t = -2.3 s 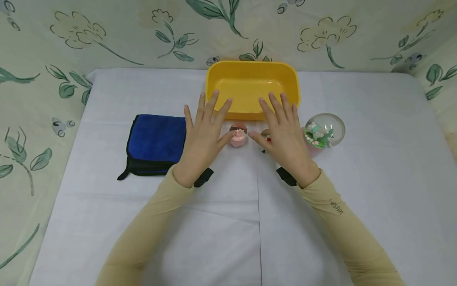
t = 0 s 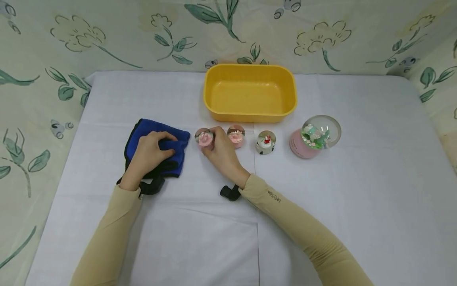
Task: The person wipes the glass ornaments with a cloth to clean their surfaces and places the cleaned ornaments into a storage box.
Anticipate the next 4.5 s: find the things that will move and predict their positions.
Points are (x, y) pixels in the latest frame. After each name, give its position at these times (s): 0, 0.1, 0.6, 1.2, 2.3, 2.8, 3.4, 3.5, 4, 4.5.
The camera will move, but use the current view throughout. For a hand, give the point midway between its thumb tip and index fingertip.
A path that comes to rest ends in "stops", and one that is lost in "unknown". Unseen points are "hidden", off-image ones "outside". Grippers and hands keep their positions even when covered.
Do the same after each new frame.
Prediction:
blue cloth with black trim: (159, 147) (158, 147) (184, 142) (219, 144) (231, 169) (224, 163) (233, 170) stops
small snow globe with faceted pink base: (204, 138) (204, 139) (217, 136) (248, 134) (250, 151) (240, 147) (248, 148) (247, 146) (245, 150) (247, 146)
left hand: (177, 146) (176, 143) (184, 128) (209, 128) (240, 154) (229, 143) (241, 151) (237, 146) stops
right hand: (209, 140) (209, 141) (223, 137) (253, 136) (260, 150) (257, 148) (262, 145) (261, 143) (260, 149) (261, 142)

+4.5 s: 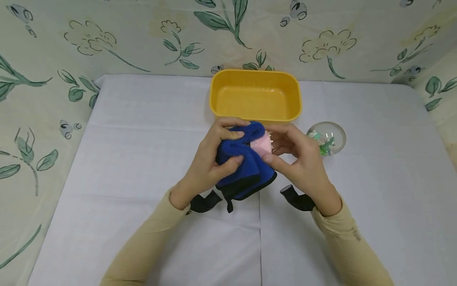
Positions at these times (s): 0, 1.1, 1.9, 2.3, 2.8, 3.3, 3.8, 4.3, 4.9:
left hand: (246, 145) (247, 146) (250, 151) (240, 137) (242, 142) (250, 151) (242, 137) (253, 150) (244, 141)
right hand: (269, 142) (270, 144) (271, 149) (266, 144) (267, 151) (269, 145) (268, 149) (274, 148) (268, 150)

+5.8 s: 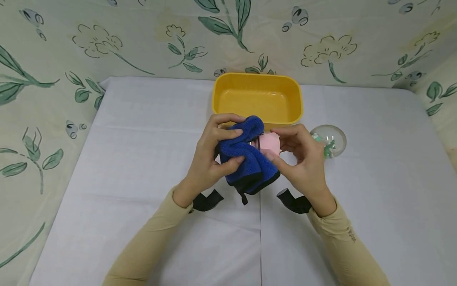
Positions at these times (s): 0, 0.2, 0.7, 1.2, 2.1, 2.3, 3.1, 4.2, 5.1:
small snow globe with faceted pink base: (263, 144) (265, 143) (272, 138) (283, 137) (266, 150) (267, 151) (265, 147) stops
left hand: (245, 144) (241, 142) (233, 138) (235, 136) (248, 136) (252, 139) (253, 146) (250, 142) (251, 148)
right hand: (276, 143) (279, 143) (285, 139) (284, 136) (273, 152) (275, 154) (274, 145) (276, 139) (273, 148)

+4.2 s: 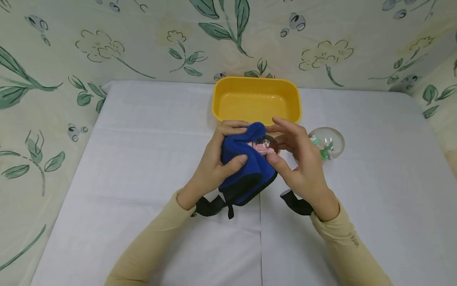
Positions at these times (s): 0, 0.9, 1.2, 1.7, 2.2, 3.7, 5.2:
left hand: (249, 143) (250, 149) (243, 140) (246, 143) (239, 138) (248, 150) (243, 144)
right hand: (274, 140) (272, 149) (269, 146) (270, 146) (268, 146) stops

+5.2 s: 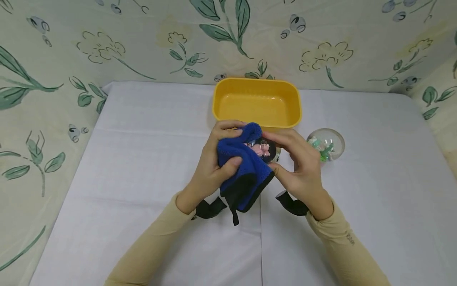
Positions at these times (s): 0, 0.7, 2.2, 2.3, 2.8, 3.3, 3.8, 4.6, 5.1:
blue cloth with black trim: (243, 168) (244, 162) (213, 162) stops
small snow globe with faceted pink base: (261, 149) (258, 146) (244, 92) (242, 90) (233, 85) (233, 85) (230, 92) (229, 98) (230, 98)
left hand: (244, 144) (247, 149) (218, 144) (218, 145) (217, 145) (216, 145) (217, 147) stops
right hand: (269, 149) (266, 142) (251, 80) (248, 77) (238, 75) (237, 75) (235, 83) (235, 91) (237, 86)

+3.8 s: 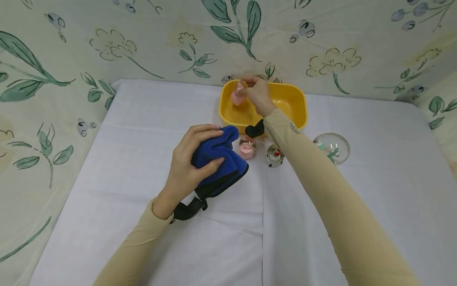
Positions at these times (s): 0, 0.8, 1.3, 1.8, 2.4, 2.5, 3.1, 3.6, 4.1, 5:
right hand: (243, 85) (242, 93) (245, 88) (248, 77) (262, 92) (263, 97) (259, 125) (254, 140) (249, 146) (249, 148)

